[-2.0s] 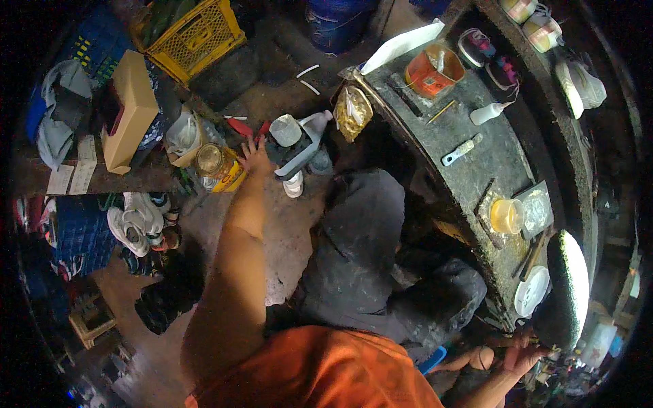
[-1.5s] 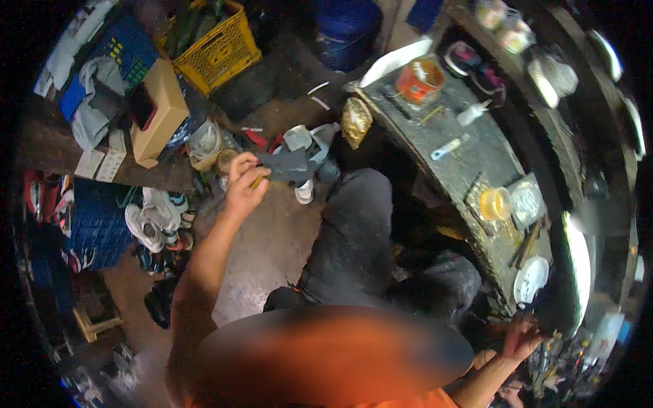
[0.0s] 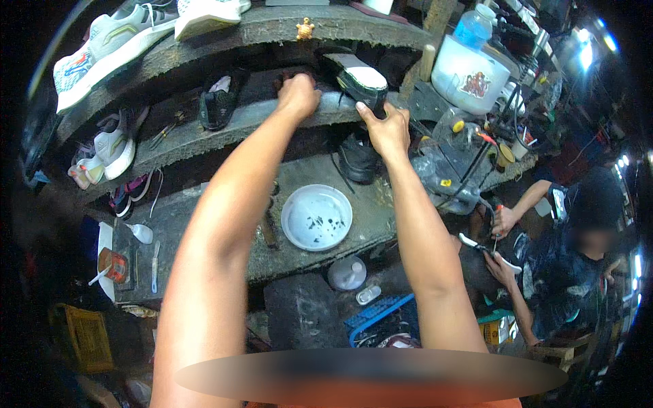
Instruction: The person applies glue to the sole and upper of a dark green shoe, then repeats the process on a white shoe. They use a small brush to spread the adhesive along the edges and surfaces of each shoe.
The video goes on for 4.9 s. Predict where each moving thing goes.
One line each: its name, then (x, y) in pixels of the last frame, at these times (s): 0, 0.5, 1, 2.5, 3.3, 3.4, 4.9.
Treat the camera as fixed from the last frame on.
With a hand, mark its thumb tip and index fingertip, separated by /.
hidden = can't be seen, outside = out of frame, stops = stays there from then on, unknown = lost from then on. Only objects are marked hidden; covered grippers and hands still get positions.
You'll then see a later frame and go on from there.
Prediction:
dark green knit shoe with laces: (218, 100) (218, 100) (219, 99) (211, 363) (227, 336) (231, 335) (269, 338)
flat dark rubber piece: (332, 100) (310, 101) hidden hidden hidden hidden hidden
left hand: (318, 95)/(309, 87) (184, 150)/(175, 138) (205, 114)/(190, 101) outside/(190, 354) (239, 377)/(190, 338) (242, 378)/(193, 338) (194, 364)/(183, 366)
right hand: (358, 107)/(388, 107) (351, 117)/(377, 114) (348, 100)/(372, 101) (211, 355)/(222, 346) (230, 355)/(232, 327) (228, 352)/(228, 326) (241, 319)/(252, 314)

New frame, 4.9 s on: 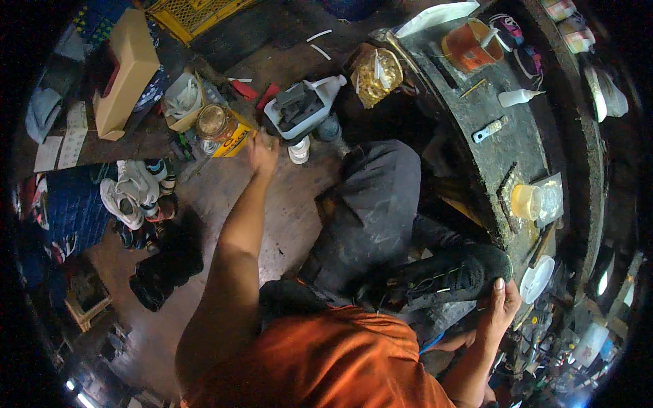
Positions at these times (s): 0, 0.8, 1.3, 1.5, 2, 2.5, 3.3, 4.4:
dark green knit shoe with laces: (441, 277) (461, 304) (472, 322) (469, 325) (462, 326) (438, 302) (440, 287) (446, 286)
dark rubber strip: hidden (358, 55) (608, 220) hidden hidden hidden hidden hidden
metal pliers-like tools: (614, 176) (614, 176) (614, 176) (614, 176) (607, 189) (243, 176) (156, 128) hidden
left hand: (276, 142)/(263, 129) (314, 56)/(320, 45) (616, 212)/(620, 206) (611, 192)/(620, 171) (591, 185)/(610, 144) (264, 199)/(255, 188) (167, 132)/(164, 142) (162, 135)/(153, 134)
right hand: (496, 281)/(488, 277) (481, 307)/(472, 298) (475, 331)/(474, 311) (475, 331)/(471, 313) (470, 336)/(472, 318) (478, 318)/(480, 313) (497, 304)/(489, 298) (484, 307)/(488, 292)

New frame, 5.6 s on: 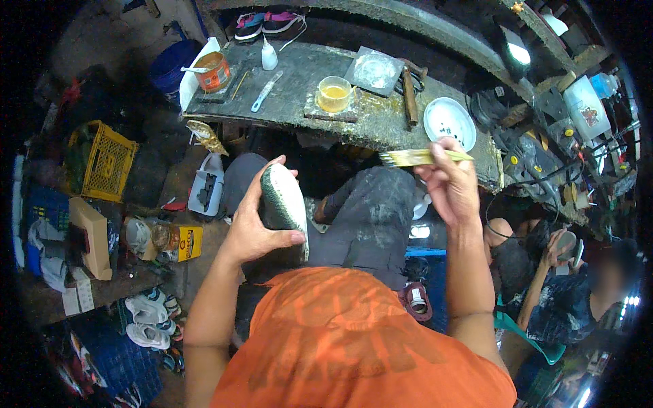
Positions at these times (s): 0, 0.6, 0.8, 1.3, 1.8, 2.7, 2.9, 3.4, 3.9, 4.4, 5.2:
dark green knit shoe with laces: (283, 209) (255, 200) (253, 194) (279, 174) (304, 192) (318, 209) (318, 209) (321, 214) (324, 230) (325, 243) (321, 256)
yellow-green glue brush: (423, 157) (348, 73) (359, 67) (361, 82) (407, 152) (445, 212) (447, 218) (447, 226) (450, 229) (453, 237) (454, 220)
left hand: (305, 239)/(280, 160) (264, 228)/(239, 157) (275, 227)/(239, 151) (296, 203)/(269, 138) (316, 225)/(302, 169) (314, 239)/(331, 204) (313, 241)/(332, 205) (311, 253)/(334, 201) (320, 270)/(336, 205) (329, 292)/(338, 209) (319, 315)/(342, 209)
right hand: (447, 145)/(437, 144) (346, 82)/(347, 73) (354, 71)/(357, 65) (370, 74)/(366, 74) (419, 146)/(412, 126) (428, 221)/(445, 195) (427, 226)/(442, 201) (427, 234)/(438, 210) (428, 237)/(441, 215) (431, 248)/(450, 228) (451, 238)/(464, 207)

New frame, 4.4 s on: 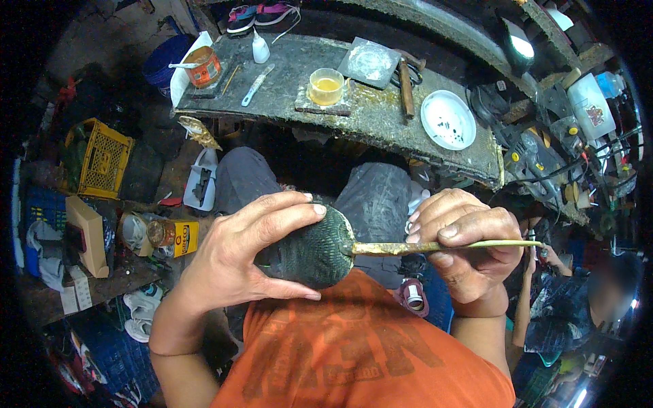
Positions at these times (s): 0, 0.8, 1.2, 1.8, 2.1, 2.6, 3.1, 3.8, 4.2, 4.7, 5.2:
dark green knit shoe with laces: (308, 247) (303, 260) (305, 215) (307, 211) (305, 211) (305, 212) (305, 222) (271, 227) (234, 196) (244, 196) (274, 206)
yellow-green glue brush: (444, 246) (444, 229) (437, 240) (422, 191) (434, 200) (443, 204) (433, 213) (348, 67) (357, 63) (364, 90) (388, 131)
left hand: (314, 297)/(320, 211) (302, 320)/(325, 211) (309, 286)/(308, 160) (325, 276)/(301, 154) (320, 274)/(300, 159) (319, 273)/(302, 161) (327, 271)/(300, 149) (264, 282)/(250, 206) (213, 213)/(214, 171) (228, 211)/(227, 165) (250, 241)/(258, 173)
right hand: (419, 256)/(440, 237) (440, 249)/(457, 214) (442, 252)/(463, 225) (425, 204)/(447, 174) (424, 217)/(455, 189) (424, 215)/(449, 187) (410, 228)/(446, 203) (347, 73)/(347, 64) (352, 63)/(353, 60) (367, 79)/(363, 77) (398, 132)/(401, 111)

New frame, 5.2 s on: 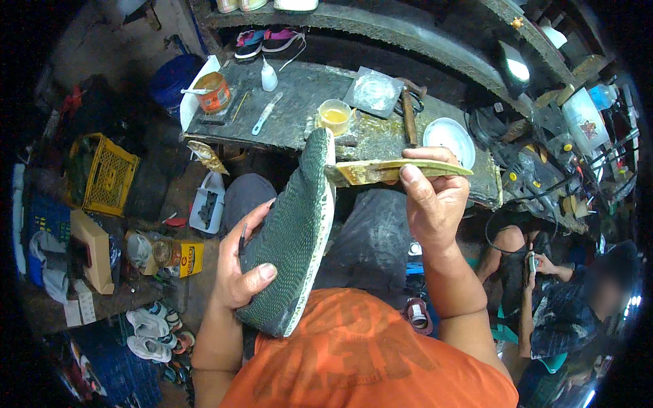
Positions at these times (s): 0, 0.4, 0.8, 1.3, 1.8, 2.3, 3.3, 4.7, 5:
dark green knit shoe with laces: (292, 237) (295, 247) (297, 248) (296, 246) (294, 242) (290, 244) (291, 241) (264, 208) (272, 212)
yellow-green glue brush: (398, 169) (420, 159) (419, 179) (416, 204) (407, 221) (397, 234) (393, 241) (366, 134) (355, 207)
left hand: (272, 271)/(273, 204) (274, 291)/(269, 220) (275, 292)/(270, 221) (273, 289)/(268, 217) (272, 281)/(265, 210) (270, 270)/(268, 206) (277, 263)/(268, 201) (245, 220)/(237, 189) (254, 231)/(240, 190)
right hand: (407, 171)/(409, 150) (425, 164)/(429, 141) (420, 181)/(425, 160) (411, 209)/(419, 189) (397, 231)/(408, 211) (383, 242)/(394, 227) (374, 248)/(381, 234) (365, 130)/(360, 123) (359, 207)/(361, 190)

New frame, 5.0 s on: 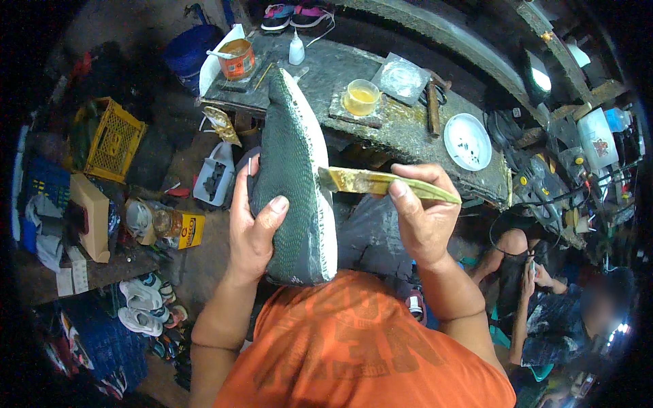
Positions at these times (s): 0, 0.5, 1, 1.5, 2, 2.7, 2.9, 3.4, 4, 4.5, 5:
dark green knit shoe with laces: (296, 182) (297, 189) (299, 188) (297, 189) (302, 189) (312, 191) (305, 185) (306, 184) (309, 189) stops
yellow-green glue brush: (388, 184) (414, 190) (413, 201) (411, 218) (418, 219) (403, 213) (415, 234) (427, 216) (433, 220) (426, 231) (421, 252)
left hand: (277, 199)/(263, 157) (295, 228)/(263, 168) (299, 228)/(263, 166) (297, 228)/(262, 166) (298, 229)/(263, 166) (303, 227)/(273, 165) (300, 223)/(262, 162) (304, 232)/(261, 163) (307, 234)/(267, 164) (308, 232)/(268, 163) (304, 223)/(266, 158)
right hand: (393, 183)/(394, 167) (405, 198)/(411, 175) (398, 204)/(401, 188) (393, 219)/(395, 204) (405, 219)/(406, 205) (410, 224)/(416, 206) (412, 248)/(422, 224) (425, 219)/(421, 200) (427, 227)/(426, 209) (419, 237)/(419, 218) (408, 260)/(413, 242)

